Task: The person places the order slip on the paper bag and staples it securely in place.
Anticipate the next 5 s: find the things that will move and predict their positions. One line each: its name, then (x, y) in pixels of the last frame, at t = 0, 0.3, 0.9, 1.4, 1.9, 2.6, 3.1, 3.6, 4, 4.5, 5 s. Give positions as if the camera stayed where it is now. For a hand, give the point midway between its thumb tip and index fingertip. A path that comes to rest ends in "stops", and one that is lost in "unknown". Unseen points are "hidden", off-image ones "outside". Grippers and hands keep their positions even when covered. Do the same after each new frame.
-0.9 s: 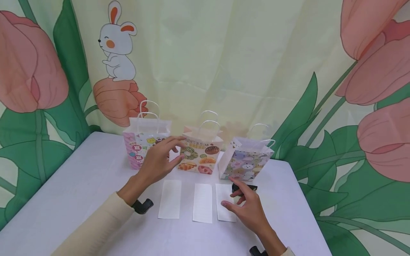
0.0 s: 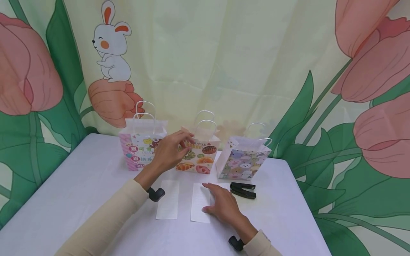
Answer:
white paper order slip: (201, 203) (201, 203) (201, 204) (201, 204) (201, 197) (201, 177) (199, 165) (199, 163) (198, 160) stops
right hand: (204, 198) (205, 200) (203, 200) (203, 200) (204, 195) (207, 171) (207, 158) (206, 157) (206, 153) stops

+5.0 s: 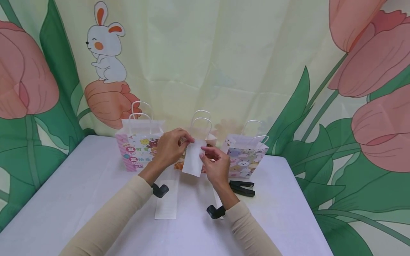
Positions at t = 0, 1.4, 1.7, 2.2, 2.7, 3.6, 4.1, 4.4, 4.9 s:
black stapler: (242, 188) (242, 188) (242, 188) (241, 187) (241, 188) (224, 178) (209, 166) (206, 154) (204, 141)
right hand: (203, 151) (239, 181) (245, 184) (245, 187) (244, 191) (226, 182) (210, 170) (206, 160) (203, 145)

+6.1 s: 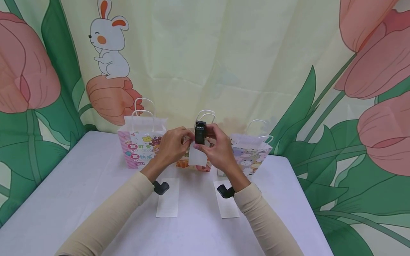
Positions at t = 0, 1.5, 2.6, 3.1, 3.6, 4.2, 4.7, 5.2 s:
black stapler: (201, 133) (203, 134) (201, 137) (204, 135) (206, 135) (204, 134) (202, 133) (208, 127)

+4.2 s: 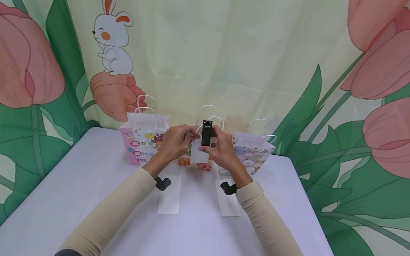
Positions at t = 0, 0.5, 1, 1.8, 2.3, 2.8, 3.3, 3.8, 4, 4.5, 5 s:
black stapler: (207, 133) (205, 132) (209, 126) (209, 137) (207, 158) (204, 172) (200, 188) (198, 194) (198, 194) (204, 196) (204, 196)
left hand: (199, 137) (199, 138) (200, 138) (199, 138) (199, 138) (199, 137) (197, 137) (196, 138) (195, 138) (186, 140) (168, 144)
right hand: (203, 140) (202, 138) (205, 131) (218, 139) (216, 161) (210, 176) (205, 191) (203, 196) (202, 196) (195, 188) (188, 184)

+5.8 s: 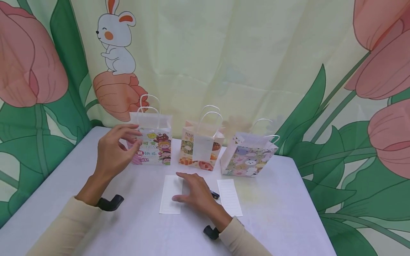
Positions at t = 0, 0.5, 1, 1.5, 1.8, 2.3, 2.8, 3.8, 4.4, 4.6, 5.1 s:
white paper order slip: (170, 194) (171, 195) (172, 195) (173, 191) (170, 190) (162, 175) (155, 158) (148, 147) stops
right hand: (176, 186) (175, 191) (174, 191) (176, 187) (173, 184) (169, 168) (162, 152) (154, 142) (154, 142) (155, 142) (166, 151)

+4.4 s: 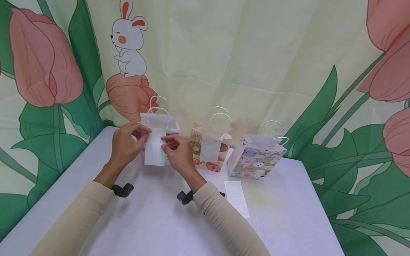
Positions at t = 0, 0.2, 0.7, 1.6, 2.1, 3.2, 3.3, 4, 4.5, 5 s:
black stapler: (222, 194) (222, 194) (222, 194) (222, 194) (209, 197) (197, 183) (195, 181) (178, 159) (168, 143) (161, 128)
right hand: (163, 142) (164, 142) (174, 151) (207, 182) (212, 195) (200, 189) (199, 188) (178, 164) (169, 149) (160, 133)

